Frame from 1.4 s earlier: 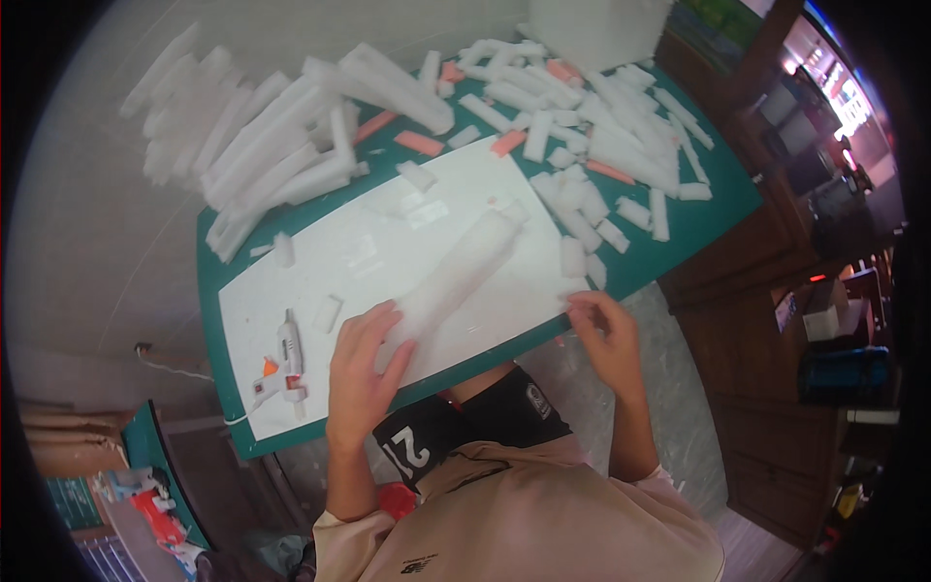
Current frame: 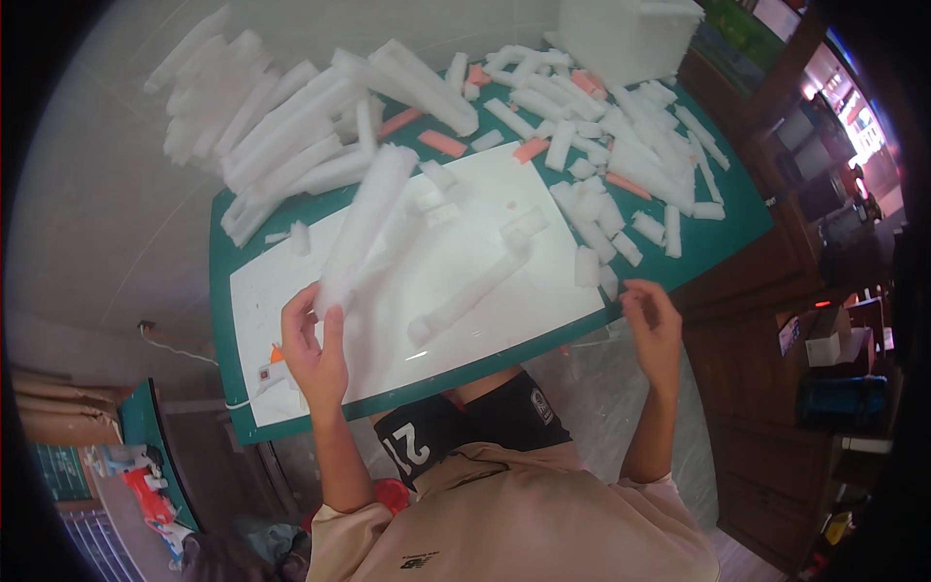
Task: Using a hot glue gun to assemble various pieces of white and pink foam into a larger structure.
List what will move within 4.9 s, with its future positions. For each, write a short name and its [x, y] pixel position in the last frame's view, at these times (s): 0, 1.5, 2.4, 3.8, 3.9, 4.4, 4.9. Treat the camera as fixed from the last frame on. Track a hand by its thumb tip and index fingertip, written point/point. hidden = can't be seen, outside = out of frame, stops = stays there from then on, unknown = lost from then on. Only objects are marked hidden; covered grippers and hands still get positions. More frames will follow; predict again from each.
white hot glue gun: [276, 375] [276, 375] [282, 359] [344, 437] [343, 437] [350, 433] [355, 432]
long white foam strip: [364, 226] [397, 265] stops
white foam strip with end block: [473, 290] [462, 314] [453, 312] stops
small white foam block: [420, 330] [484, 357] [491, 328] [414, 363] stops
left hand: [338, 309]/[320, 289] [456, 375]/[434, 353] [283, 378]/[279, 352] [368, 443]/[356, 422] stops
right hand: [629, 300]/[628, 286] [506, 360]/[481, 327] [498, 347]/[491, 316] [427, 377]/[408, 347] stops

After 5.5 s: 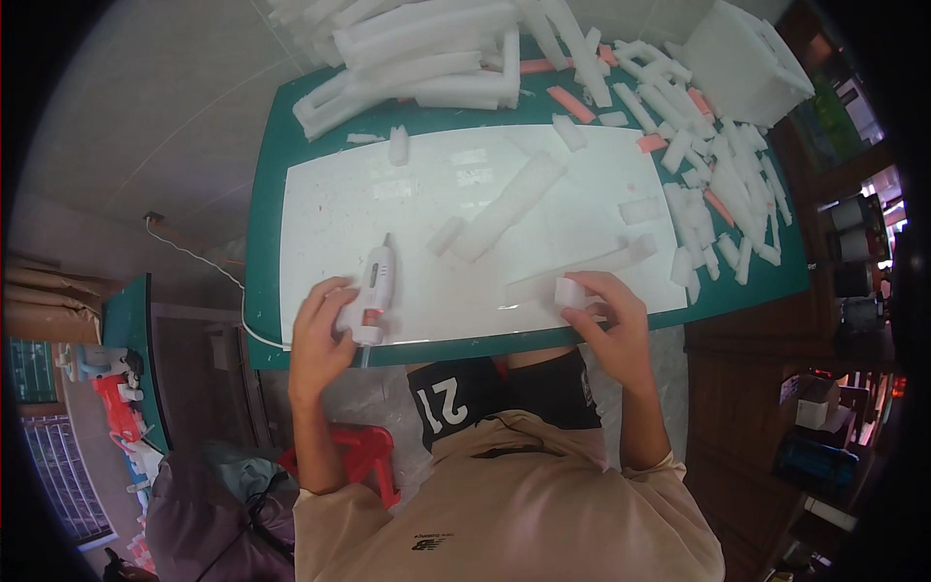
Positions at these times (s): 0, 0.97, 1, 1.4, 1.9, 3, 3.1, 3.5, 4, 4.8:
white foam strip with end block: [575, 271] [579, 280] [579, 283] [593, 288] [590, 297] [627, 284] [632, 282] [625, 276] [613, 280] [616, 271]
small white foam block: [572, 292] [601, 303] [603, 306] [611, 331] [618, 351] [610, 350] [610, 350] [611, 344] [609, 346] [583, 347]
left hand: [353, 328]/[353, 294] [513, 316]/[512, 279] [515, 317]/[514, 280] [548, 344]/[559, 308] [560, 362]/[586, 329] [562, 354]/[585, 327] [562, 353]/[585, 326] [563, 350]/[586, 323] [561, 350]/[586, 325] [584, 374]/[572, 296]
right hand: [567, 315]/[569, 280] [598, 322]/[600, 286] [598, 325]/[599, 289] [605, 353]/[607, 313] [617, 367]/[615, 335] [610, 364]/[607, 333] [610, 365]/[607, 334] [612, 355]/[609, 328] [610, 352]/[607, 327] [586, 357]/[586, 330]

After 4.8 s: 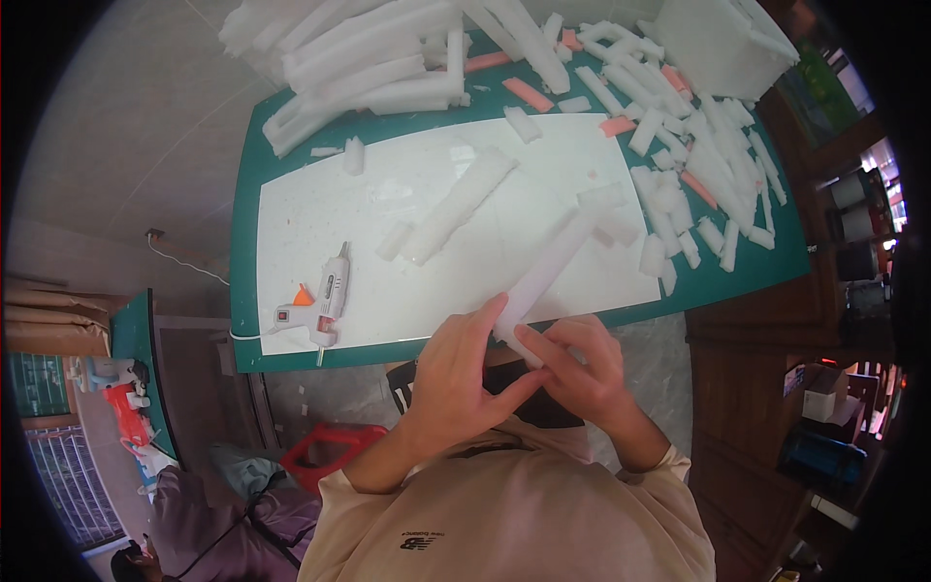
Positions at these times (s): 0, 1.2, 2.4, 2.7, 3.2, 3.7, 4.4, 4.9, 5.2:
white foam strip with end block: [547, 266] [540, 262] [513, 299] [514, 297] [519, 297] [515, 300] [518, 284] stops
small white foam block: [527, 346] [492, 341] [429, 346] [435, 339] [445, 332] [438, 331] [440, 283] stops
left hand: [533, 373]/[506, 295] [500, 364]/[472, 302] [437, 368]/[426, 309] [445, 358]/[434, 306] [448, 349]/[447, 308] [432, 337]/[440, 305] [386, 295]/[387, 274] [397, 267]/[405, 247] [387, 275]/[398, 257]
right hand: [536, 356]/[524, 329] [532, 356]/[525, 332] [599, 314]/[598, 245] [593, 304]/[597, 248] [598, 291]/[589, 261] [588, 310]/[581, 271] [586, 300]/[589, 267] [590, 304]/[593, 261] [592, 304]/[596, 260]

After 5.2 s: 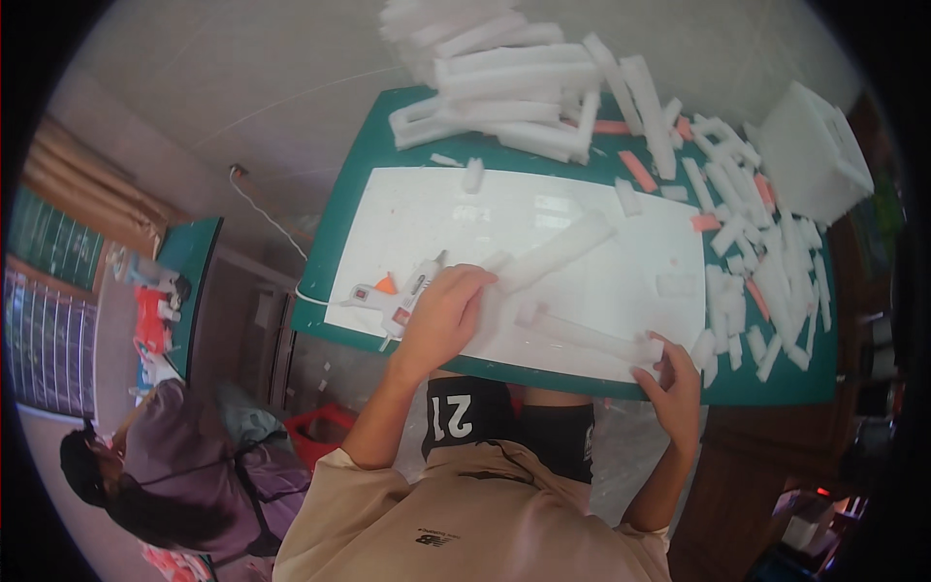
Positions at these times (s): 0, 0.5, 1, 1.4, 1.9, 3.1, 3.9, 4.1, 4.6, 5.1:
white hot glue gun: [407, 297] [407, 297] [407, 297] [407, 297] [407, 297] [407, 297] [405, 302] [386, 300] [410, 342] [427, 351]
long white foam strip: [554, 252] [554, 252] [554, 252] [554, 252] [554, 252] [554, 252] [555, 249] [560, 221] [536, 295] [562, 299]
left hand: [475, 294]/[490, 281] [468, 311]/[481, 298] [469, 308]/[478, 298] [510, 279]/[520, 267] [557, 246]/[563, 229] [371, 317]/[380, 294] [371, 320]/[385, 291] [376, 318]/[367, 289] [406, 348]/[388, 322] [425, 359]/[408, 335]
right hand: [638, 375]/[654, 337] [638, 373]/[654, 335] [637, 372]/[654, 336] [635, 372]/[654, 334] [635, 373]/[654, 334] [673, 375]/[683, 337] [591, 257]/[573, 230] [598, 246]/[588, 217] [576, 339]/[561, 318] [589, 351]/[597, 298]

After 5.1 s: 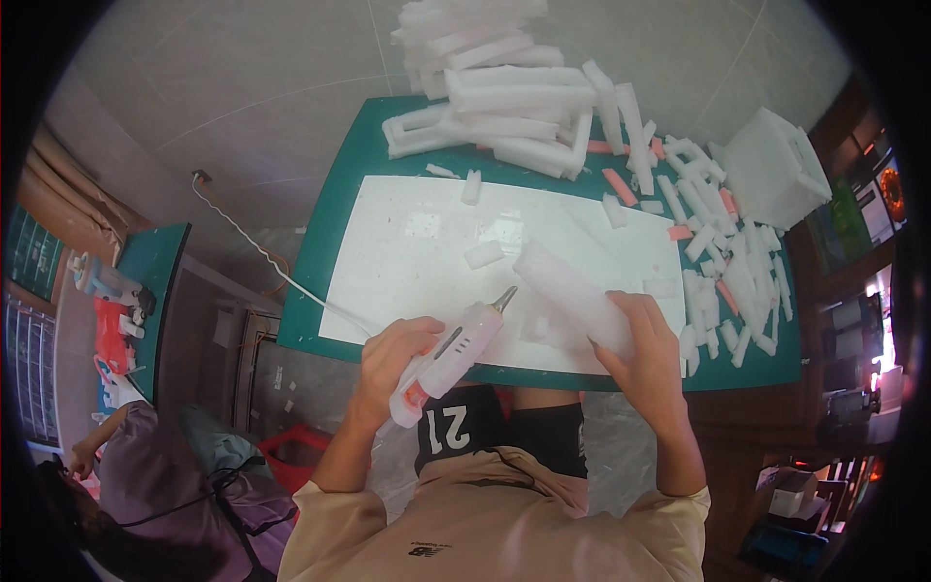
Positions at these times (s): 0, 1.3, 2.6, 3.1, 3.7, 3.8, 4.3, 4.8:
white hot glue gun: [448, 358] [454, 348] [464, 397] [463, 389] [464, 387] [463, 387] [448, 342] [441, 298]
long white foam strip: [580, 301] [576, 307] [599, 290] [609, 290] [607, 296] [608, 295] [649, 297] [723, 293]
left hand: [446, 366]/[431, 342] [450, 351]/[437, 339] [455, 403]/[451, 383] [455, 395]/[447, 374] [455, 393]/[446, 373] [455, 392]/[445, 371] [443, 356]/[441, 331] [402, 323]/[419, 293]
right hand: [602, 347]/[611, 299] [607, 350]/[614, 298] [582, 321]/[589, 278] [592, 322]/[598, 277] [592, 324]/[597, 282] [594, 324]/[599, 282] [633, 325]/[635, 282] [706, 322]/[721, 277]

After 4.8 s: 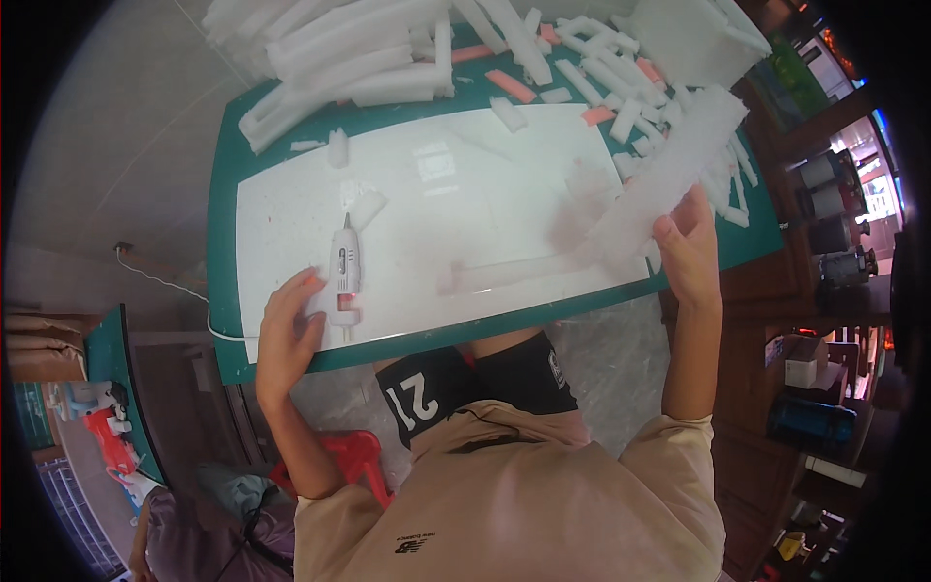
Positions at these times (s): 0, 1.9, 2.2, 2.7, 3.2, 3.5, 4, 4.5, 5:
long white foam strip: [665, 178] [501, 267] [497, 270] [494, 271] [512, 265] stops
white foam strip with end block: [521, 269] hidden hidden hidden [514, 295] stops
left hand: [316, 321]/[319, 285] [443, 304]/[427, 262] [443, 305]/[426, 262] [439, 306]/[426, 264] [434, 279]/[420, 253] [429, 278]/[417, 252] [428, 279]/[415, 255] [430, 279]/[417, 257] [436, 285]/[421, 266]
right hand: [652, 219]/[660, 157] [563, 288]/[562, 258] [564, 287]/[560, 261] [560, 289]/[559, 263] [585, 263]/[583, 236] [595, 243]/[585, 219] [588, 252]/[574, 227] stops

